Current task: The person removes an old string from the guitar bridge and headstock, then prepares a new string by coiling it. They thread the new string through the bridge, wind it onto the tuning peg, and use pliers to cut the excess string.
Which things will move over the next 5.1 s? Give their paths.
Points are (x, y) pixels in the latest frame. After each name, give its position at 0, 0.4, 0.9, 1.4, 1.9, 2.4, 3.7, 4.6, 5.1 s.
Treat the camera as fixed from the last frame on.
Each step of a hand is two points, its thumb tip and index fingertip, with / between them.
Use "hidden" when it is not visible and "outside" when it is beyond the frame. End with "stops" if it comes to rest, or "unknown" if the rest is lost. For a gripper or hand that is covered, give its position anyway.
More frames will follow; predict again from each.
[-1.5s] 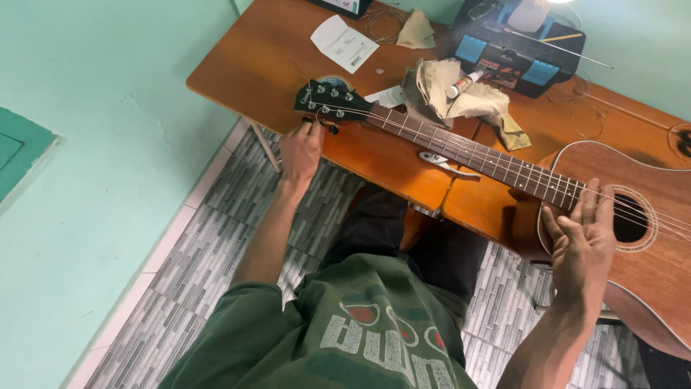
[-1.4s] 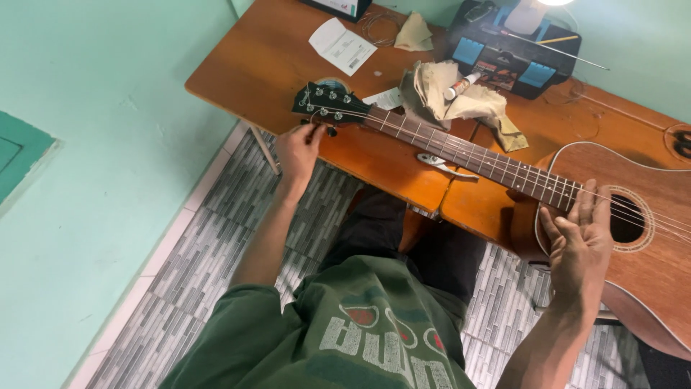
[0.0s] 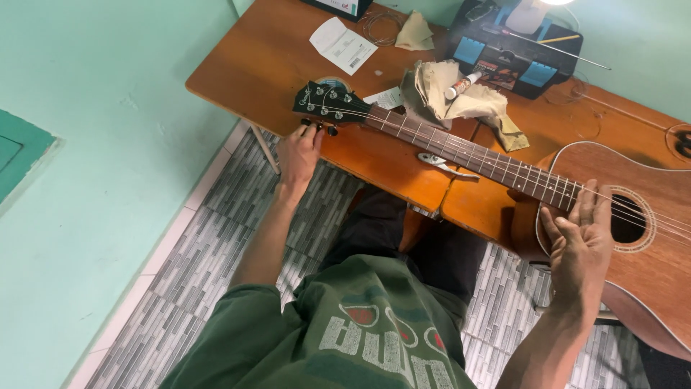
small metal pliers: (443, 165) (443, 165) (443, 165) (443, 165) (443, 165) (443, 165) (443, 165) (447, 168) (423, 223)
left hand: (323, 130)/(318, 132) (322, 122)/(316, 121) (354, 121)/(357, 112) (348, 108)/(355, 109) (331, 121)/(327, 100) (330, 123)/(324, 99) (335, 122)/(353, 146) (397, 149)/(409, 169) (382, 175)/(378, 203)
right hand: (566, 227)/(614, 186) (570, 218)/(598, 184) (418, 173)/(413, 128) (362, 117)/(364, 93) (351, 112)/(351, 109) (364, 94)/(366, 101) (388, 148)/(393, 142) (440, 176)/(452, 171) (418, 230)/(407, 244)

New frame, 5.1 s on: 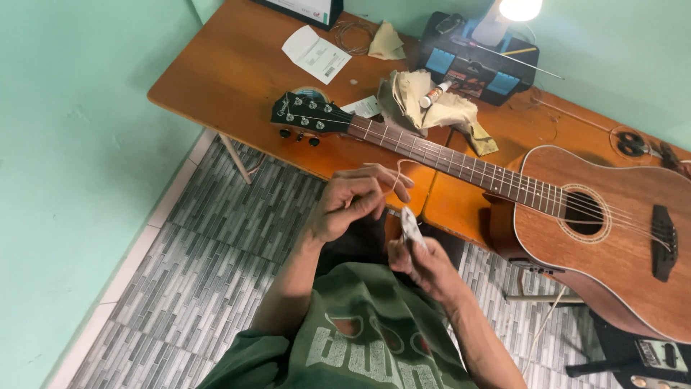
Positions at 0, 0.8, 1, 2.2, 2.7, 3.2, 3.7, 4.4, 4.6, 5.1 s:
small metal pliers: (413, 234) (391, 276) (407, 245) (418, 237) (418, 239) (419, 239) (425, 254) (442, 246) (442, 243) (446, 241)
left hand: (380, 195)/(375, 221) (389, 218)/(391, 234) (393, 222)/(383, 241) (399, 227)/(387, 238) (397, 228)/(385, 240) (398, 229)/(384, 241) (401, 238)/(387, 250) (433, 229)/(436, 221) (434, 225)/(437, 223) (443, 227)/(437, 226)
right hand: (408, 242)/(397, 255) (385, 287)/(375, 295) (399, 256)/(390, 267) (408, 239)/(410, 252) (409, 240)/(411, 253) (411, 241)/(413, 251) (406, 265)/(405, 266) (419, 235)/(421, 256) (421, 234)/(419, 251) (426, 237)/(427, 255)

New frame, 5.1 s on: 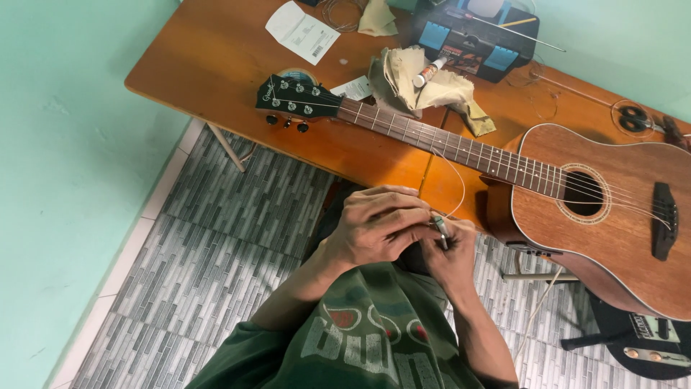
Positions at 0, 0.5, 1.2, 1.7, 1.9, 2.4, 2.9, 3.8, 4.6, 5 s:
small metal pliers: (442, 230) (440, 225) (437, 223) (431, 230) (431, 231) (431, 235) (431, 235) (435, 223) (426, 218) (427, 216)
thin bronze guitar string: (491, 163) (489, 166) (492, 168) (493, 172) (493, 172) (495, 179) (497, 179) (500, 170) (499, 179) (502, 180)
left hand: (436, 222)/(431, 221) (435, 217)/(427, 217) (421, 211)/(425, 218) (415, 225)/(407, 233) (413, 229)/(405, 236) (414, 230)/(405, 237) (416, 228)/(406, 237) (417, 208)/(418, 215) (412, 209)/(405, 226) (413, 205)/(399, 224)
right hand: (421, 227)/(422, 245) (425, 218)/(422, 240) (419, 219)/(419, 232) (417, 235)/(411, 260) (419, 238)/(416, 262) (419, 246)/(423, 269) (419, 247)/(424, 266) (421, 229)/(418, 240) (412, 227)/(422, 232) (415, 222)/(431, 228)

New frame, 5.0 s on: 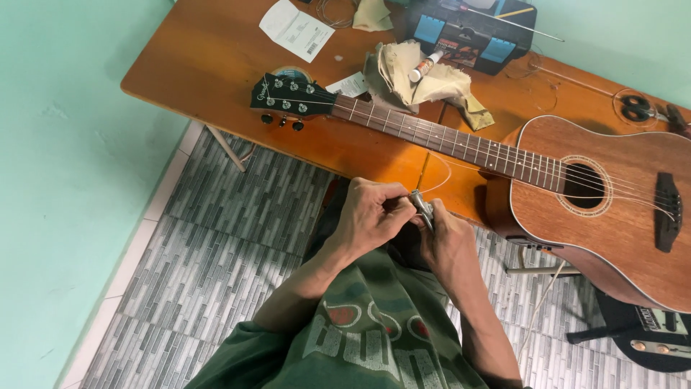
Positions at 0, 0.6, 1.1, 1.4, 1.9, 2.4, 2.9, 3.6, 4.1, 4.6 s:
small metal pliers: (423, 212) (427, 213) (427, 216) (429, 216) (431, 231) (411, 235) (425, 235) (440, 251) (471, 270) (444, 206)
thin bronze guitar string: (497, 174) (499, 171) (508, 182) (506, 176) (507, 173) (493, 183) (499, 190) (474, 260) (461, 214) (475, 147)
left hand: (407, 201)/(393, 221) (406, 207)/(410, 224) (405, 203)/(406, 223) (411, 206)/(403, 224) (402, 204)/(414, 214) (387, 205)/(397, 217) (378, 197)/(389, 199) (314, 156)/(325, 162) (230, 194)/(247, 203) (313, 222)/(334, 236)
right hand: (412, 218)/(428, 224) (410, 220)/(418, 233) (414, 221)/(415, 240) (417, 223)/(417, 242) (422, 238)/(414, 254) (402, 246)/(396, 261) (414, 249)/(392, 241) (419, 260)/(403, 256) (451, 274)/(433, 266) (428, 203)/(415, 181)

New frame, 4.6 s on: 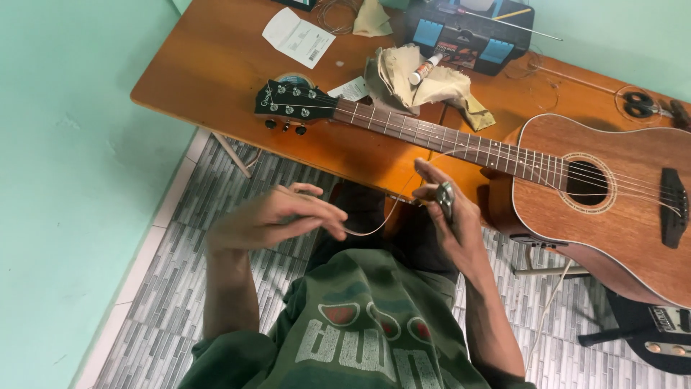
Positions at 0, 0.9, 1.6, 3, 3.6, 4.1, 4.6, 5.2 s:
small metal pliers: (446, 202) (471, 167) (456, 191) (445, 222) (439, 223) (438, 227) (442, 217) (436, 212)
thin bronze guitar string: (475, 142) (478, 127) (472, 122) (485, 180) (485, 180) (488, 181) (491, 189) (492, 199)
left hand: (317, 219)/(338, 233) (372, 231)/(396, 217) (375, 212)/(388, 189) (418, 208)/(426, 211) (416, 209)/(424, 213) (417, 210)/(414, 227) (422, 205)/(427, 200) (417, 205)/(425, 199)
right hand: (430, 199)/(417, 178) (456, 165)/(436, 167) (440, 191)/(423, 192) (436, 235)/(428, 242) (433, 237)/(428, 245) (428, 237)/(423, 245) (428, 220)/(424, 224) (428, 213)/(423, 218)

